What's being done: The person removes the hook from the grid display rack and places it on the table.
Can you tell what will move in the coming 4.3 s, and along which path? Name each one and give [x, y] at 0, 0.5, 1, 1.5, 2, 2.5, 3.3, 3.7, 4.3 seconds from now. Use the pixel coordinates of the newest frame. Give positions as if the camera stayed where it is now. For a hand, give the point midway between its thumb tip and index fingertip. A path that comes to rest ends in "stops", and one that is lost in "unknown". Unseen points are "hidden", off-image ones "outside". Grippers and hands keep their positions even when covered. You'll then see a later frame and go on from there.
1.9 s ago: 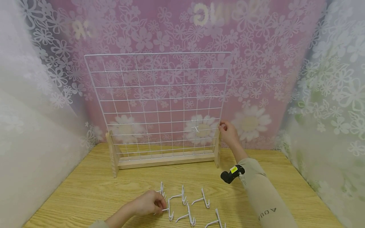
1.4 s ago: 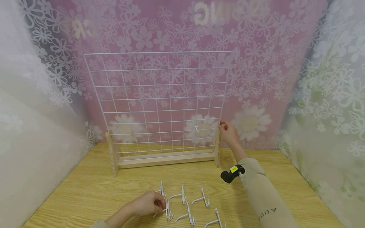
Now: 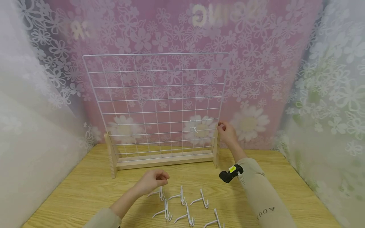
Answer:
left hand: [173, 180] [173, 175] [177, 169] [186, 149] [190, 137] [196, 130] [201, 128] stops

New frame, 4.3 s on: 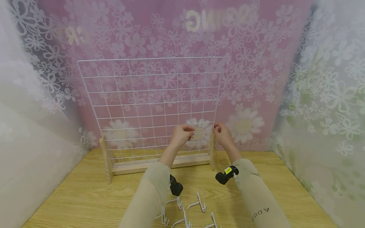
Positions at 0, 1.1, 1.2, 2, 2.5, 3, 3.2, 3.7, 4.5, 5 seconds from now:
white metal display hook: [193, 131] [185, 138] [183, 139] [179, 152] [172, 158] [165, 169] [160, 174] [151, 186] [142, 200] [141, 203]
left hand: [198, 132] [188, 142] [186, 143] [180, 156] [175, 163] [165, 172] [161, 177] [151, 189] [143, 201] [141, 204]

